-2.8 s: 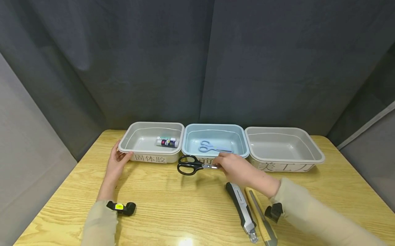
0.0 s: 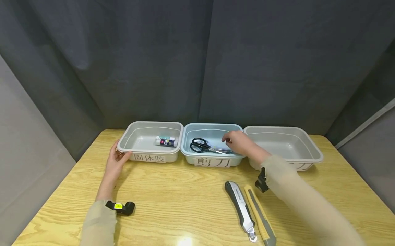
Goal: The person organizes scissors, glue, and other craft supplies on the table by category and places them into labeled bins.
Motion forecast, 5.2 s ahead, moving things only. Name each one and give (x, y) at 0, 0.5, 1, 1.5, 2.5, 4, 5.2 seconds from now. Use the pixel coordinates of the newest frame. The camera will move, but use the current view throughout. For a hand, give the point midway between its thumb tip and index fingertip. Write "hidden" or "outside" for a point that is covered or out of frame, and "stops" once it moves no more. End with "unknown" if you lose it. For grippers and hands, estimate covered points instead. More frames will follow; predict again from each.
black and white utility knife: (240, 208) (240, 208) (240, 208) (240, 208) (240, 209) (232, 192) (265, 157)
right hand: (229, 141) (239, 145) (252, 157) (251, 173) (242, 203) (237, 191) (271, 157)

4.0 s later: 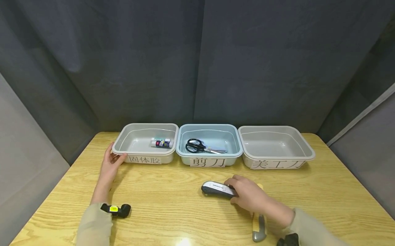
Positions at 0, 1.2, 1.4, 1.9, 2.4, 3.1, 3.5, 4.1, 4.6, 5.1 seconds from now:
black and white utility knife: (227, 191) (259, 155) (265, 150) (274, 141) (271, 142) (268, 150) stops
right hand: (233, 190) (264, 155) (269, 150) (279, 141) (279, 141) (276, 149) (276, 149) (275, 146) (277, 150) (275, 163)

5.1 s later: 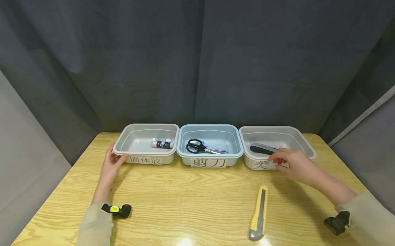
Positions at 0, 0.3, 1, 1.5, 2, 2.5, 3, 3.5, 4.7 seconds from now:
yellow utility knife: (259, 213) (259, 213) (259, 211) (259, 209) (261, 195) (271, 170) (276, 150) (273, 146) (269, 150)
right hand: (275, 163) (268, 187) (264, 205) (267, 204) (270, 192) (278, 170) (285, 152) (282, 146) (275, 152)

